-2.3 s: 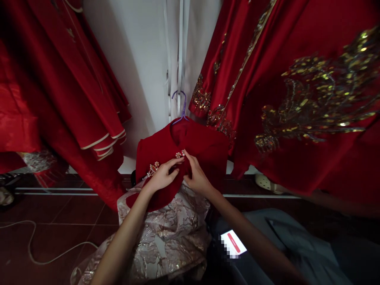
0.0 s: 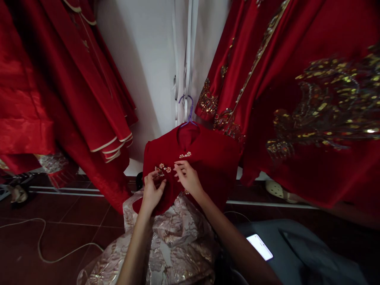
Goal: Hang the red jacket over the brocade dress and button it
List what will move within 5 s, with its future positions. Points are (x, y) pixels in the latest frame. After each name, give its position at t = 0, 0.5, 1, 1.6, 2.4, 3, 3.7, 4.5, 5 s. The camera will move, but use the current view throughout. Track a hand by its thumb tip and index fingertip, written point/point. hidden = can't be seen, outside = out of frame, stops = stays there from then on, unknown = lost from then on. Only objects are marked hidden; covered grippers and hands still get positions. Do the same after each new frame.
left hand: (165, 181)/(159, 173) (167, 191)/(164, 184) (174, 193)/(172, 186) (171, 193)/(167, 189) (171, 194)/(168, 188) (171, 194)/(169, 189) (171, 195)/(171, 189) (175, 192)/(172, 192) (175, 194)/(173, 191)
right hand: (176, 167)/(175, 165) (189, 199)/(191, 194) (188, 196)/(189, 194) (179, 189)/(179, 185) (174, 191)/(171, 186) (175, 190)/(173, 184) (178, 190)/(176, 185) stops

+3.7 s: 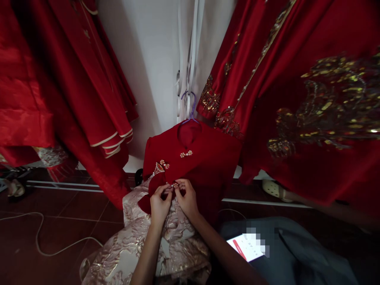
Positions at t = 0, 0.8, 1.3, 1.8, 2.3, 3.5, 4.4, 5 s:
red jacket with flower clasps: (188, 164) (188, 165) (189, 166) (189, 165) (191, 165) (193, 164) (192, 139) (145, 186)
pale pink brocade dress: (170, 239) (170, 239) (170, 239) (170, 239) (170, 239) (170, 239) (170, 239) (180, 211)
left hand: (172, 192)/(171, 186) (175, 189)/(172, 189) (175, 191)/(173, 188) (174, 190)/(171, 189) (166, 165)/(168, 165) (190, 154)/(189, 152) (150, 143)/(145, 132) (153, 163)/(153, 154)
right hand: (178, 187)/(176, 182) (180, 188)/(176, 185) (180, 187)/(177, 185) (180, 187)/(178, 186) (184, 189)/(181, 185) (199, 187)/(193, 185) (210, 140)/(216, 145) (227, 142)/(225, 146)

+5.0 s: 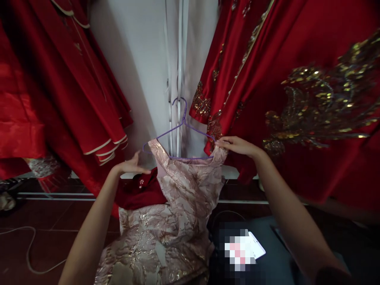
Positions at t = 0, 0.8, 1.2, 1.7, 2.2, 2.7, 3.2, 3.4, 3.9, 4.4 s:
left hand: (148, 168)/(148, 159) (155, 164)/(154, 167) (183, 165)/(184, 167) (182, 166)/(182, 170) (163, 156)/(166, 160) (146, 157)/(145, 157) (148, 152)/(147, 155) (147, 154)/(147, 156) (145, 156)/(145, 156) (151, 147)/(152, 146)
right hand: (218, 145)/(217, 148) (223, 164)/(223, 165) (237, 143)/(237, 144) (242, 139)/(239, 138) (221, 135)/(220, 133) (221, 133)/(222, 130) (222, 133)/(224, 128) (222, 133)/(223, 129) (222, 133)/(224, 129) (220, 135)/(221, 131)

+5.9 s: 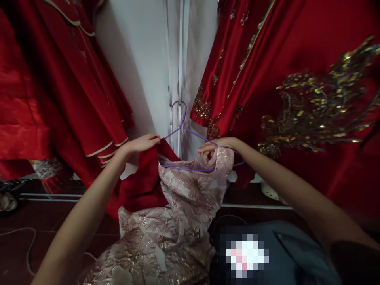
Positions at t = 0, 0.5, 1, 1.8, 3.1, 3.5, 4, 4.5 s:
red jacket with flower clasps: (144, 179) (140, 176) (154, 166) (177, 154) (180, 164) stops
pale pink brocade dress: (176, 217) (175, 219) (164, 240) stops
left hand: (160, 141)/(160, 145) (153, 141)/(156, 145) (157, 146)/(159, 151) (164, 154)/(162, 155) (180, 170)/(177, 168) (181, 172)/(182, 169) (181, 170)/(183, 169) (184, 169)/(185, 170)
right hand: (200, 151)/(201, 159) (184, 161)/(181, 164) (199, 137)/(197, 130) (216, 149)/(213, 147) (186, 171)/(186, 165) (186, 168)/(184, 164) (185, 169)/(184, 159) (186, 169)/(184, 159)

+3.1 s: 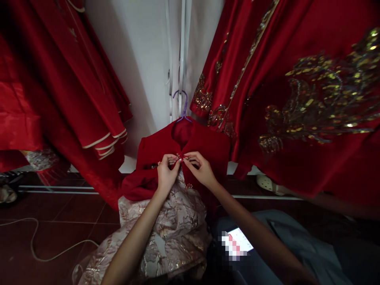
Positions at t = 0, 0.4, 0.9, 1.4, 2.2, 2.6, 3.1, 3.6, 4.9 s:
left hand: (180, 162)/(177, 159) (181, 164)/(181, 160) (181, 161)/(183, 161) (184, 161)/(185, 162) (155, 187)/(155, 190) (193, 181)/(187, 188) (166, 170)/(159, 168) stops
right hand: (186, 162)/(186, 156) (186, 160)/(184, 155) (185, 161)/(184, 150) (186, 160)/(184, 151) (190, 185)/(190, 170) (213, 171)/(215, 168) (188, 188)/(193, 179) (165, 170)/(164, 165) (167, 167)/(161, 163)

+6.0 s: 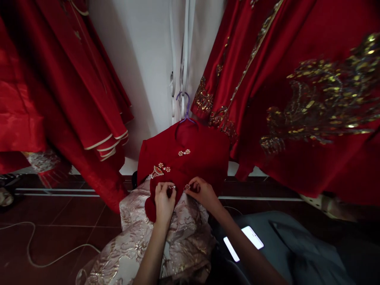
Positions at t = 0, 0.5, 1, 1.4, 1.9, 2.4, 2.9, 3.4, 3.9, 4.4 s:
left hand: (174, 189)/(175, 186) (173, 191)/(172, 187) (173, 191)/(173, 187) (172, 192)/(169, 183) (174, 192)/(171, 187) (175, 191)/(173, 189) (172, 185)/(168, 182) (161, 166)/(163, 165) (162, 166)/(164, 165) (165, 166)/(165, 167)
right hand: (187, 191)/(190, 186) (180, 187)/(182, 184) (178, 188)/(178, 186) (179, 188)/(178, 186) (186, 187)/(184, 185) (181, 190)/(180, 186) stops

